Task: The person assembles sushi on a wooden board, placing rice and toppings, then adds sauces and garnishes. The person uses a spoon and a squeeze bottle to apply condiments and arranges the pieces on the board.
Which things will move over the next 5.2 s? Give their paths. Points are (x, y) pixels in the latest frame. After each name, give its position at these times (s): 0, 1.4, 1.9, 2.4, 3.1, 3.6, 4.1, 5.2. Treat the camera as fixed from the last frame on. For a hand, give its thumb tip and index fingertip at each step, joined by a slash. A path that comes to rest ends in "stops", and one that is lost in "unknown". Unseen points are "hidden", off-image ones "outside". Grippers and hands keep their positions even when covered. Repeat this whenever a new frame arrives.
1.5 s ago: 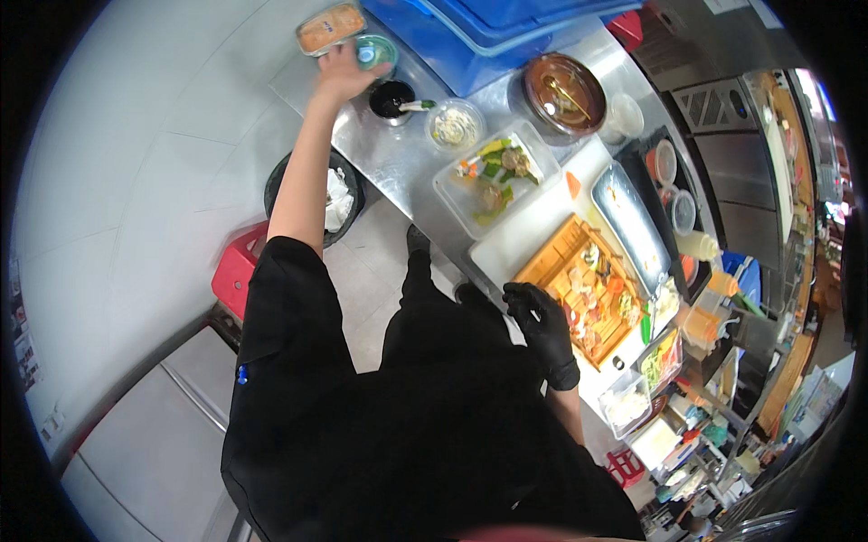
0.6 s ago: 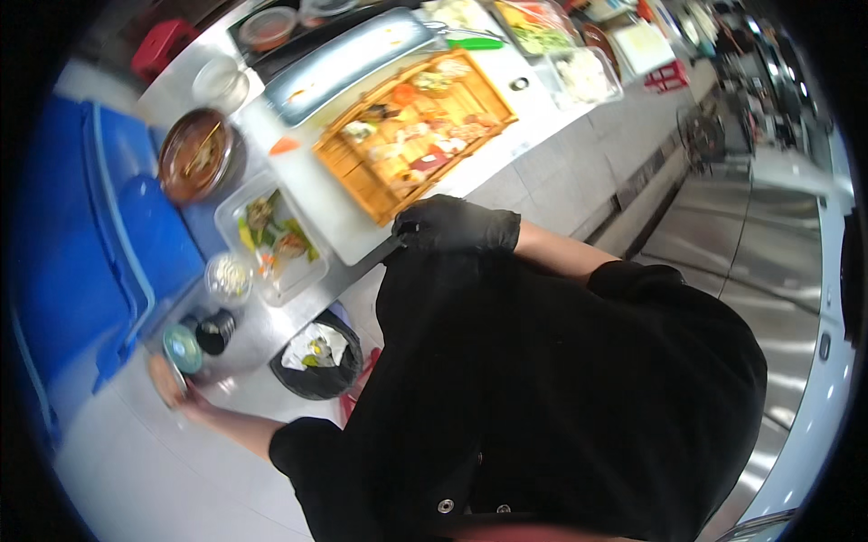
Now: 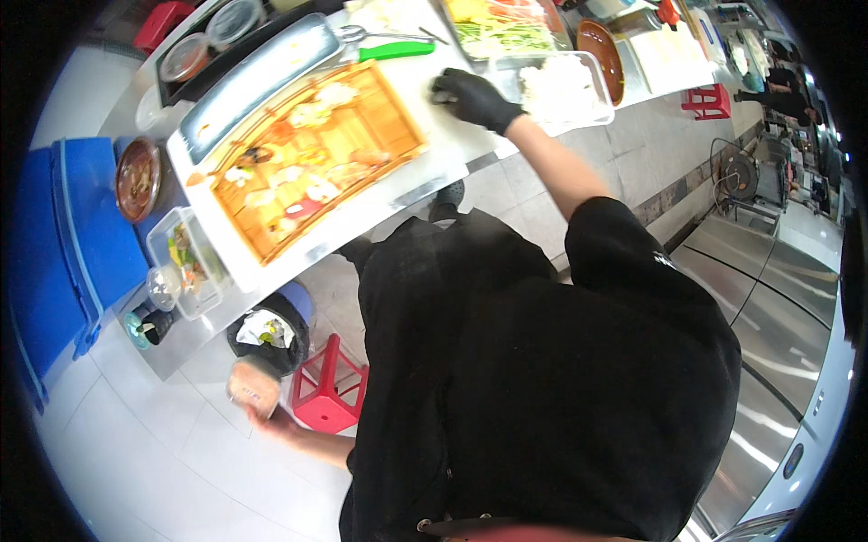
metal tin of orange paste: (254, 388) (497, 223) (470, 135) (459, 129) (451, 128) (457, 127) stops
clear plastic lid: (252, 385) (495, 212) (139, 166) (173, 156) stops
small gold spoon: hidden hidden hidden hidden (475, 127) (477, 149) (468, 139) (443, 81)
seaweed-wrapped gunkan sushi piece: (442, 96) (429, 90) stops
left hand: (244, 407)/(243, 388) (476, 179)/(463, 173) (114, 177)/(110, 172) (171, 149)/(164, 141) (457, 155)/(459, 166) (448, 158)/(447, 165) (453, 163)/(446, 168) (431, 91)/(429, 86)
right hand: (445, 100)/(436, 93) (456, 177)/(443, 177) (484, 100)/(467, 91) (460, 104)/(467, 100) (482, 118)/(476, 117) (488, 159)/(482, 152) (505, 130)/(487, 132) (465, 80)/(450, 73)

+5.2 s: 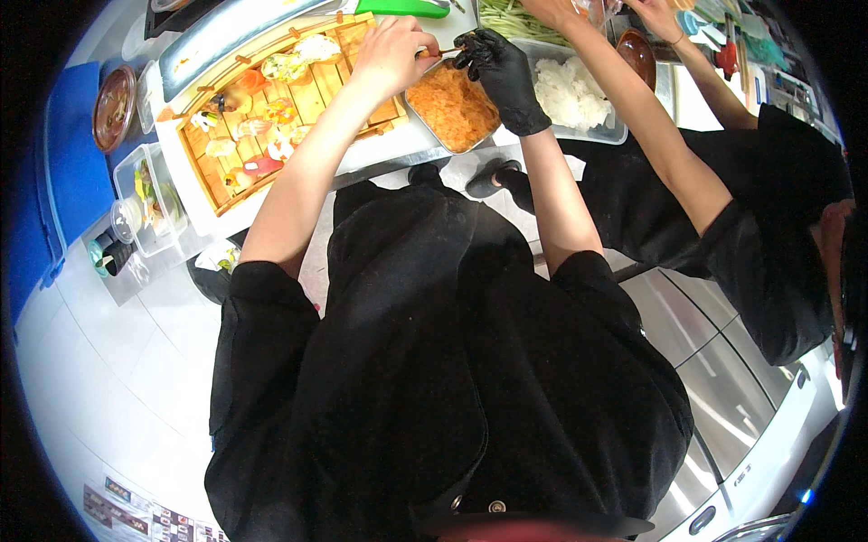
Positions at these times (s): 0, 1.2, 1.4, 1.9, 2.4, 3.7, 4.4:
small gold spoon: (446, 51) (457, 113) (456, 105) (455, 98) (445, 46) (461, 41) (480, 90)
left hand: (431, 58)/(430, 52) (422, 126)/(423, 87) (422, 124)/(417, 86) (417, 117)/(404, 84) (426, 57)/(424, 47) (422, 53)/(419, 44) (412, 46)/(441, 27)
right hand: (471, 56)/(457, 44) (487, 107)/(469, 110) (488, 100)/(471, 102) (498, 90)/(476, 91) (466, 43)/(457, 40) (504, 44)/(488, 43) (515, 95)/(499, 91)

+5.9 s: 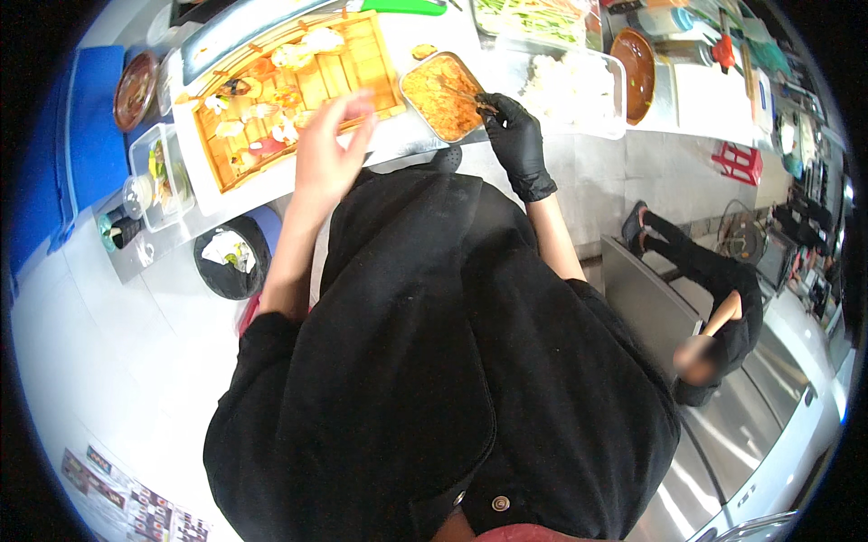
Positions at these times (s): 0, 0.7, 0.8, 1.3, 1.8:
clear plastic lid: (168, 84) (168, 84) (168, 84) (168, 84) (189, 61)
small gold spoon: (461, 93) hidden hidden hidden (442, 98)
left hand: (376, 121)/(370, 95) (233, 257)/(230, 257) (169, 254)/(171, 256) (96, 208)/(94, 201) (193, 75)/(184, 75)
right hand: (486, 115)/(481, 102) (481, 65)/(484, 51) (436, 60)/(439, 44) (373, 127)/(370, 107) (464, 190)/(469, 174)

